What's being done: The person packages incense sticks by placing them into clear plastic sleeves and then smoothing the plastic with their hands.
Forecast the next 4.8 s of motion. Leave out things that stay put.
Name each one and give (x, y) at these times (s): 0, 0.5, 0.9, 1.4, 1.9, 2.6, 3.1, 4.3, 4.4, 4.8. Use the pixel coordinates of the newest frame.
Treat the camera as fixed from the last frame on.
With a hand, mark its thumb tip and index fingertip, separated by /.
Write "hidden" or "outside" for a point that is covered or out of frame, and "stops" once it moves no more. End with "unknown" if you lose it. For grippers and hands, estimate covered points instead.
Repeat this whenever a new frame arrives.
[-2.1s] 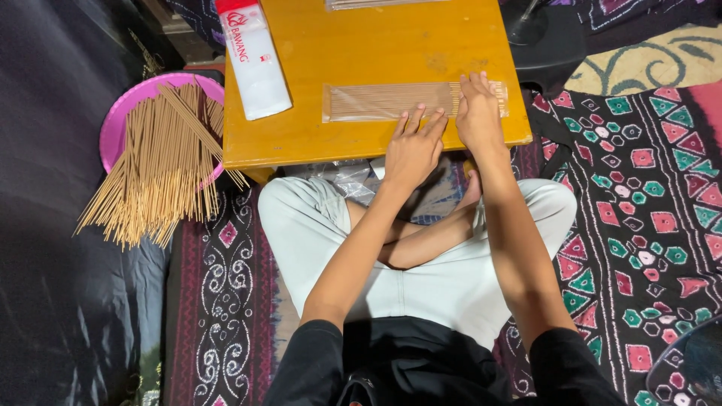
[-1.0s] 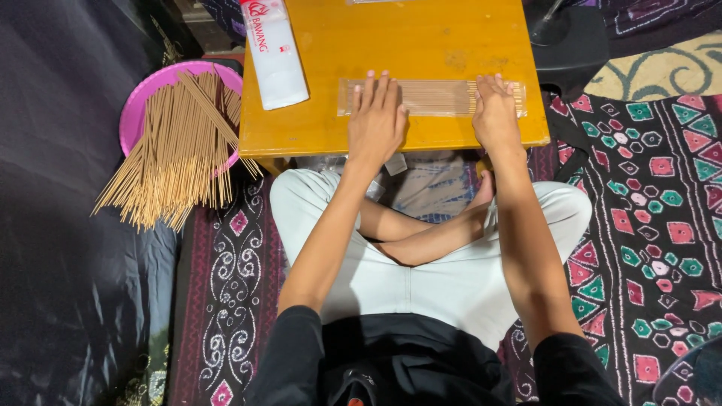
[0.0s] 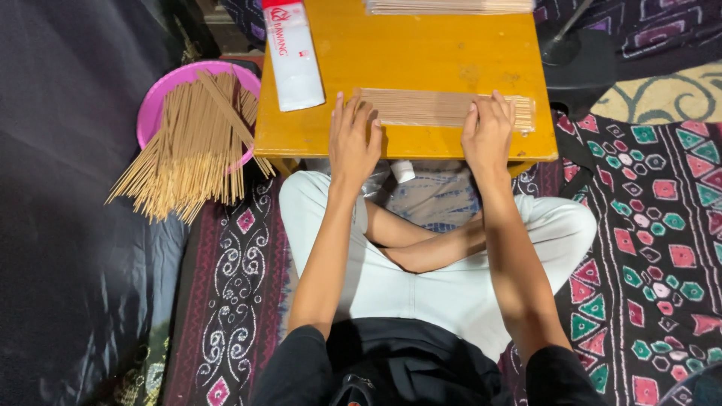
single incense stick: hidden hidden hidden hidden (189, 139) (301, 159) (349, 169) (406, 164) stops
left hand: (377, 119)/(372, 105) (210, 172)/(211, 167) (187, 206)/(185, 196) (204, 200)/(198, 192) (222, 167)/(228, 160) (326, 163)/(333, 156) (363, 168)/(364, 160) (400, 165)/(404, 160) stops
right hand: (472, 106)/(474, 100) (281, 153)/(277, 151) (239, 194)/(247, 186) (237, 183)/(248, 186) (261, 180)/(260, 179) (380, 170)/(379, 158) (390, 169)/(387, 160) (446, 172)/(447, 158) stops

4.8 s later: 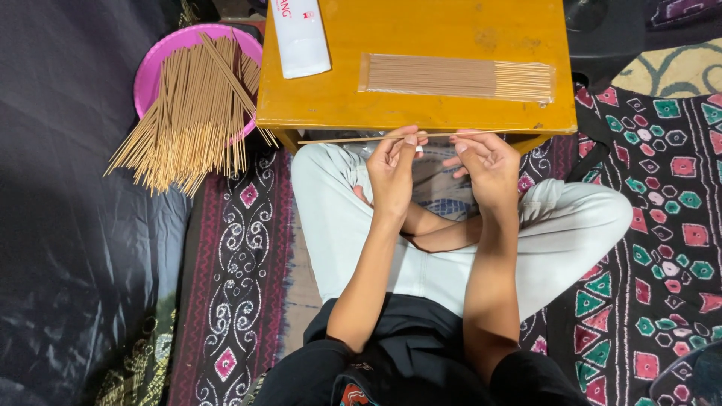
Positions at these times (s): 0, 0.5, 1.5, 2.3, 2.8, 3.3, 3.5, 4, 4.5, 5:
single incense stick: (420, 135) (422, 137) (434, 139) (456, 137) (472, 133) (481, 134) (487, 136) (489, 135) (497, 133) (499, 140)
left hand: (413, 137)/(415, 126) (416, 139)/(419, 130) (427, 141)/(429, 134) (423, 139)/(427, 132) (419, 137)/(424, 132) (419, 137)/(423, 132) (416, 137)/(421, 132) (409, 136)/(415, 131) stops
right hand: (459, 144)/(458, 130) (457, 148)/(461, 129) (460, 139)/(457, 132) (466, 135)/(461, 132) (479, 133)/(471, 129) (476, 132)/(471, 128) (487, 134)/(477, 136) (465, 135)/(465, 129) (483, 132)/(476, 132) (464, 134)/(460, 133)

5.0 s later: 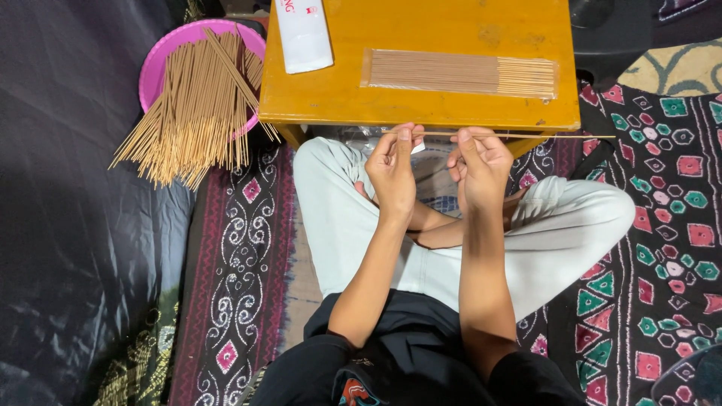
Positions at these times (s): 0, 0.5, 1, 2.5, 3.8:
single incense stick: (501, 135) (498, 128) (520, 128) (643, 115) (565, 97)
left hand: (405, 130)/(413, 125) (400, 130)/(410, 123) (416, 124)/(427, 117) (481, 105)/(481, 97) (489, 125)/(486, 91)
right hand: (466, 130)/(462, 129) (475, 130)/(480, 121) (568, 130)/(558, 123) (671, 128)/(672, 113) (619, 95)/(612, 95)

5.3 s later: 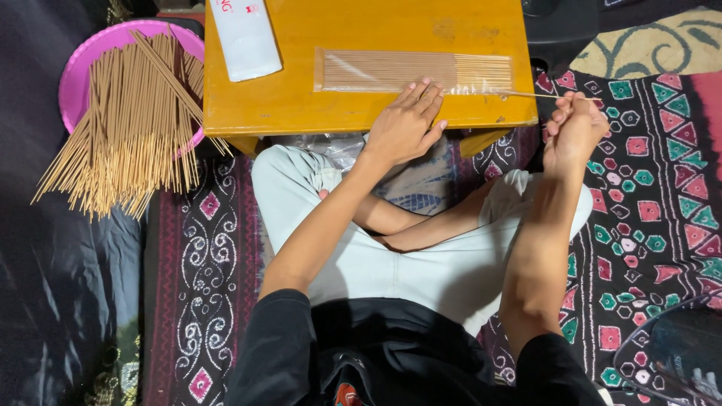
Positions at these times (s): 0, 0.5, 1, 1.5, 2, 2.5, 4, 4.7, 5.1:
single incense stick: (487, 91) (469, 92) (458, 91) (453, 91) (445, 90) (442, 90) (430, 90) (423, 92) (421, 92)
right hand: (578, 94)/(566, 96) (579, 93)/(567, 94) (564, 91)/(554, 91) (570, 92)/(559, 92) (550, 98)/(545, 92) (548, 95)/(544, 91) (531, 97)/(524, 90) stops

